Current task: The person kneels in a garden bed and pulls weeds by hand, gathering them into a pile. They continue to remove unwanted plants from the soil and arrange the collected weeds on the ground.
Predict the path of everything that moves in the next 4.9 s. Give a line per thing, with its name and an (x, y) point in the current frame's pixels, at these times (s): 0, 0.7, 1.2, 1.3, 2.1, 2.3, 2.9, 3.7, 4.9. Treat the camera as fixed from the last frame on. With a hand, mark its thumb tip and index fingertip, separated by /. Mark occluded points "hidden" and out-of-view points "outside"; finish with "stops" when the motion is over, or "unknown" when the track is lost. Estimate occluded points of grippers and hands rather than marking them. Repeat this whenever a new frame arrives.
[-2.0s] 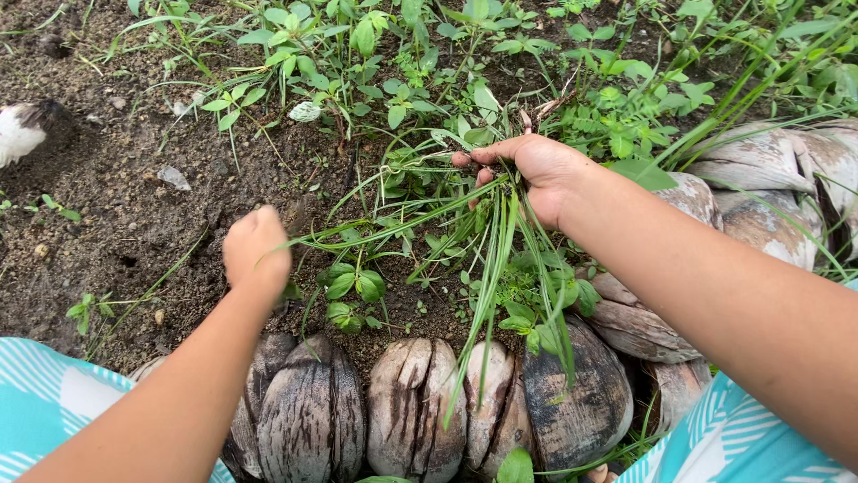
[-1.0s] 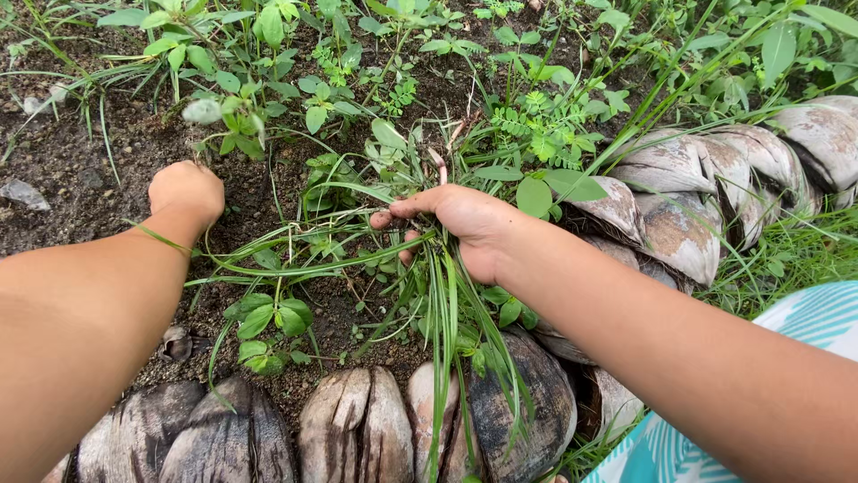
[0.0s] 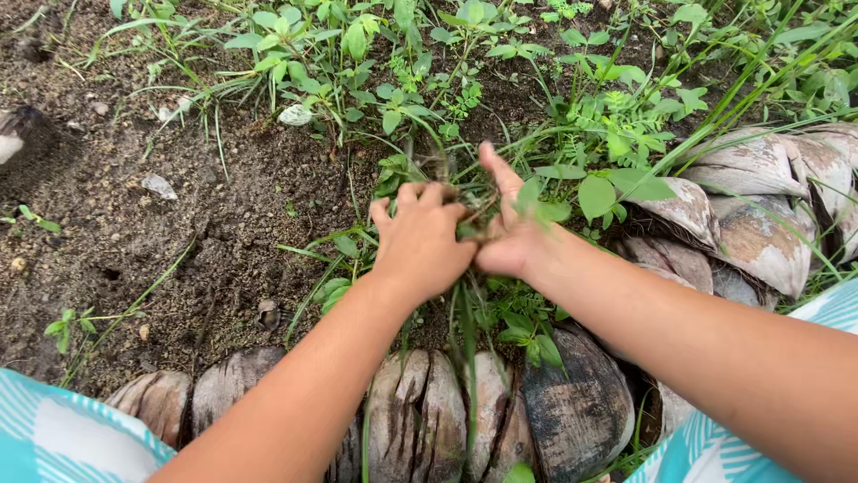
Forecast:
bundle of grass and leafy weeds: (463, 228) (471, 233) (489, 238) (490, 237) (479, 224) (464, 221) (455, 184) (516, 81) (523, 145)
branching weed with pale leaves: (349, 64) (349, 64) (365, 50) (353, 37) (280, 47) (258, 52) (281, 94) (463, 21) (538, 67)
small bunch of broadleaf weeds: (335, 293) (335, 293) (335, 293) (335, 293) (335, 293) (335, 293) (335, 293) (335, 293) (347, 256)
left hand: (462, 246)/(461, 215) (334, 151)/(334, 137) (307, 124)/(353, 108) (307, 119)/(332, 106) (314, 131)/(286, 134) (317, 145)/(287, 151) outside/(383, 15) (188, 54)/(158, 64) (322, 157)/(324, 187)
right hand: (484, 136)/(451, 181) (439, 225)/(449, 221) (450, 226)/(461, 219) (450, 227)/(460, 218) (444, 216)/(452, 211) (432, 206)/(439, 206) (457, 95)/(453, 116) (634, 79)/(627, 60) (620, 166)/(605, 144)

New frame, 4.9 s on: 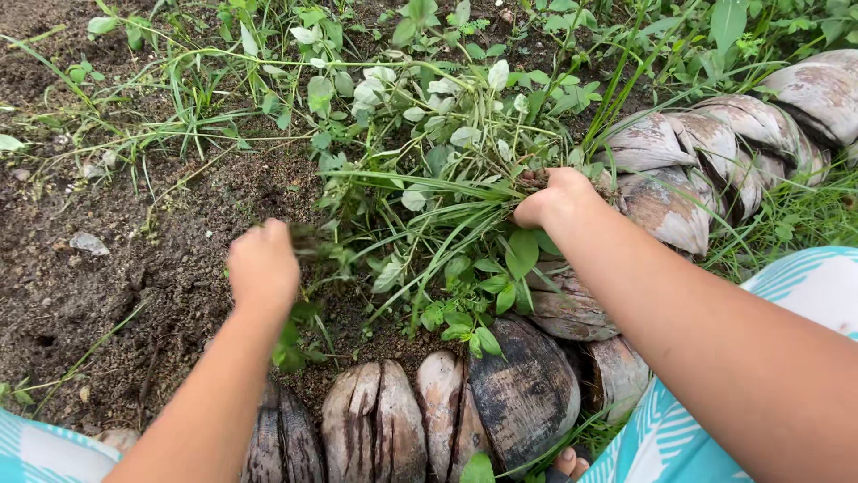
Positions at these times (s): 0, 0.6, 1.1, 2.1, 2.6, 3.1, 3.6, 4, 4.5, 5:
branching weed with pale leaves: (436, 114) (422, 107) (419, 108) (415, 118) (420, 116) (414, 120) (416, 117) stops
small bunch of broadleaf weeds: (295, 302) (322, 261) (286, 222) (364, 331) (384, 313) (264, 287) (353, 369) (233, 281) (314, 308) (272, 320)
left hand: (270, 218)/(278, 244) (340, 233)/(304, 218) (289, 224)/(287, 236) (392, 364)/(349, 348) (394, 329)/(392, 327) (291, 297)/(286, 324) (350, 392)/(331, 381) (266, 282)/(259, 313) (305, 329)/(295, 331) (281, 337)/(270, 349)
right hand: (541, 178)/(525, 162) (535, 170)/(512, 155) (540, 175)/(519, 156) (543, 174)/(509, 162) (538, 174)/(511, 155) (538, 172)/(511, 158) (535, 173)/(508, 157) (545, 173)/(515, 158) (545, 174)/(511, 159) (546, 171)/(519, 155)

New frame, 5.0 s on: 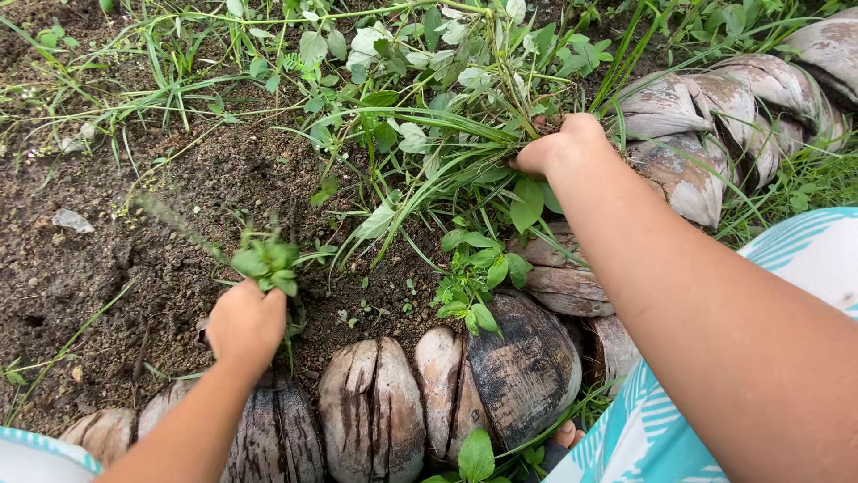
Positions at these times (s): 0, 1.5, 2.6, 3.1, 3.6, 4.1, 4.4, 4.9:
bundle of grass and leafy weeds: (469, 114) (484, 113) (498, 120) (491, 115) (598, 36) (599, 2) (552, 22) (545, 27)
branching weed with pale leaves: (432, 54) (447, 45) (463, 60) (451, 52) outside outside outside outside
small bunch of broadleaf weeds: (265, 268) (347, 171) (271, 162) (379, 195) (356, 152) (339, 129) (372, 133) (372, 124)
left hand: (276, 288)/(265, 300) (363, 184)/(345, 182) (294, 181)/(297, 203) (387, 214)/(368, 219) (370, 159)/(358, 180) (368, 123)/(366, 139) (396, 145)/(378, 157) (377, 147)/(373, 157)
right hand: (566, 121)/(537, 101) (572, 118)/(552, 105) (575, 124)/(556, 104) (579, 123)/(566, 109) outside outside outside (696, 8)/(651, 5)

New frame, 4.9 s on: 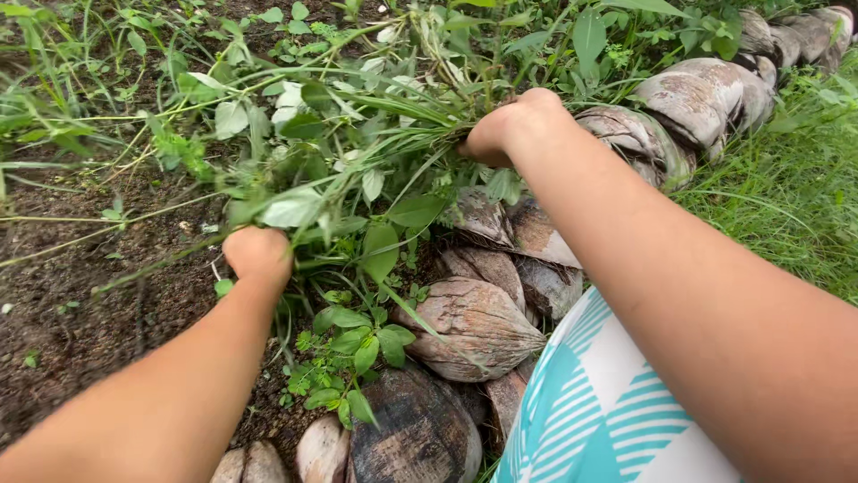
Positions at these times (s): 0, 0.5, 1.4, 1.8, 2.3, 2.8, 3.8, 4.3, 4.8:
bundle of grass and leafy weeds: (402, 123) (416, 96) (430, 97) (436, 111) hidden hidden hidden (473, 129) (461, 153)
branching weed with pale leaves: (335, 94) (350, 83) (355, 89) (366, 99) hidden hidden hidden (392, 110) (400, 124)
small bunch of broadleaf weeds: (265, 215) (306, 211) (303, 223) (195, 266) (269, 213) (322, 273) (62, 272) (329, 245) (338, 236)
left hand: (274, 237)/(271, 247) (311, 232)/(298, 235) (319, 245)/(298, 240) (215, 277)/(219, 288) (297, 237)/(278, 241) (316, 276)/(312, 268) (82, 241)/(98, 247) (369, 289)/(335, 259) (350, 248)/(349, 257)
right hand: (518, 103)/(485, 101) (550, 76)/(509, 78) (549, 69)/(512, 61) (554, 75)/(525, 64) unknown

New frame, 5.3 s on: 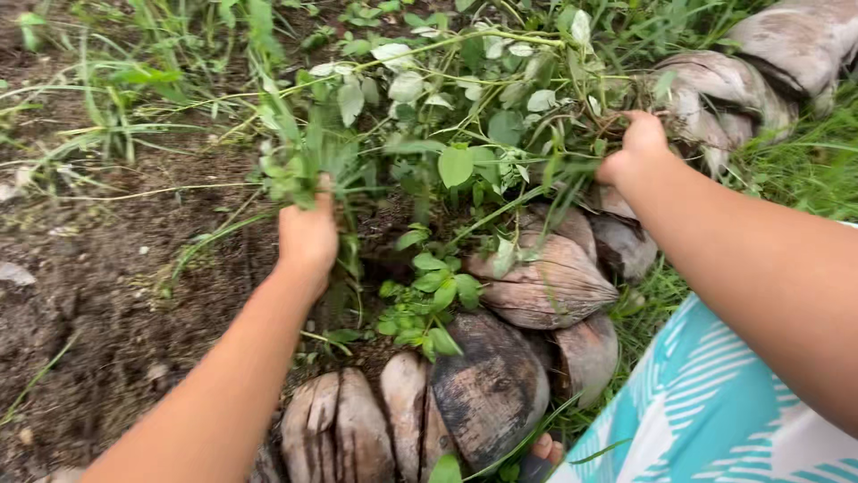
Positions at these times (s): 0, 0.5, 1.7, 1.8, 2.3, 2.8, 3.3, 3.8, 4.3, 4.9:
bundle of grass and leafy weeds: (536, 107) (521, 112) (512, 108) (492, 107) outside hidden hidden hidden hidden hidden
branching weed with pale leaves: (469, 81) (450, 93) (422, 84) (399, 92) hidden hidden hidden hidden hidden hidden
small bunch of broadleaf weeds: (311, 188) (283, 254) (510, 84) (482, 82) hidden hidden hidden hidden hidden hidden
left hand: (326, 183)/(331, 203) (309, 223)/(307, 245) (553, 66)/(535, 113) (529, 66)/(518, 110) unknown
right hand: (622, 104)/(599, 108) (665, 139)/(629, 163) (574, 79)/(568, 100) (552, 89)/(531, 105) unknown

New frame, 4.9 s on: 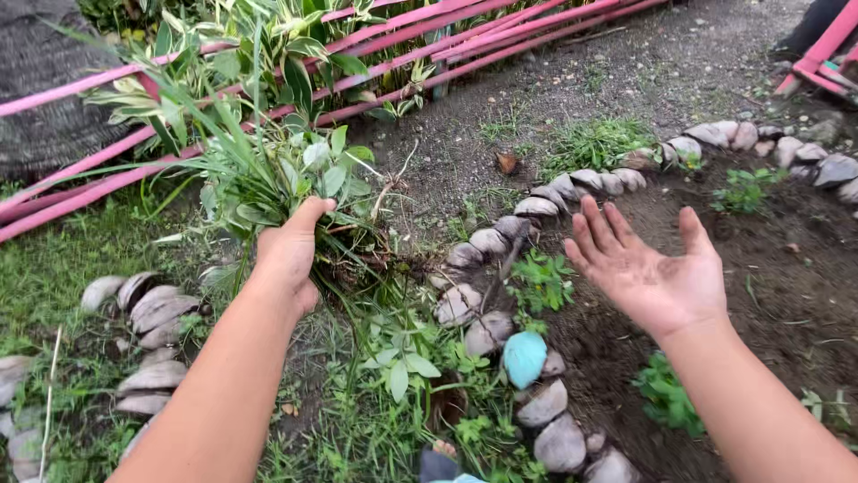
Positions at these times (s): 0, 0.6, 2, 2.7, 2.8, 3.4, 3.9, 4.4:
bundle of grass and leafy weeds: (295, 208) (317, 130) (520, 89) (551, 169) (551, 169) (551, 169) hidden hidden
branching weed with pale leaves: (275, 168) (308, 66) outside hidden hidden hidden hidden hidden
small bunch of broadleaf weeds: (282, 199) (314, 84) (487, 15) hidden hidden hidden hidden hidden
left hand: (328, 199)/(315, 216) (340, 90)/(335, 108) (489, 26)/(490, 41) (589, 41)/(584, 53) (596, 40)/(602, 58) (623, 88)/(630, 106) (653, 166)/(675, 187) (816, 306)/(836, 324)
right hand: (684, 201)/(606, 197) (569, 122)/(528, 121) (525, 46)/(514, 39) (574, 69)/(574, 59) (580, 73)/(581, 61) (603, 141)/(611, 125) (583, 279)/(612, 248) outside

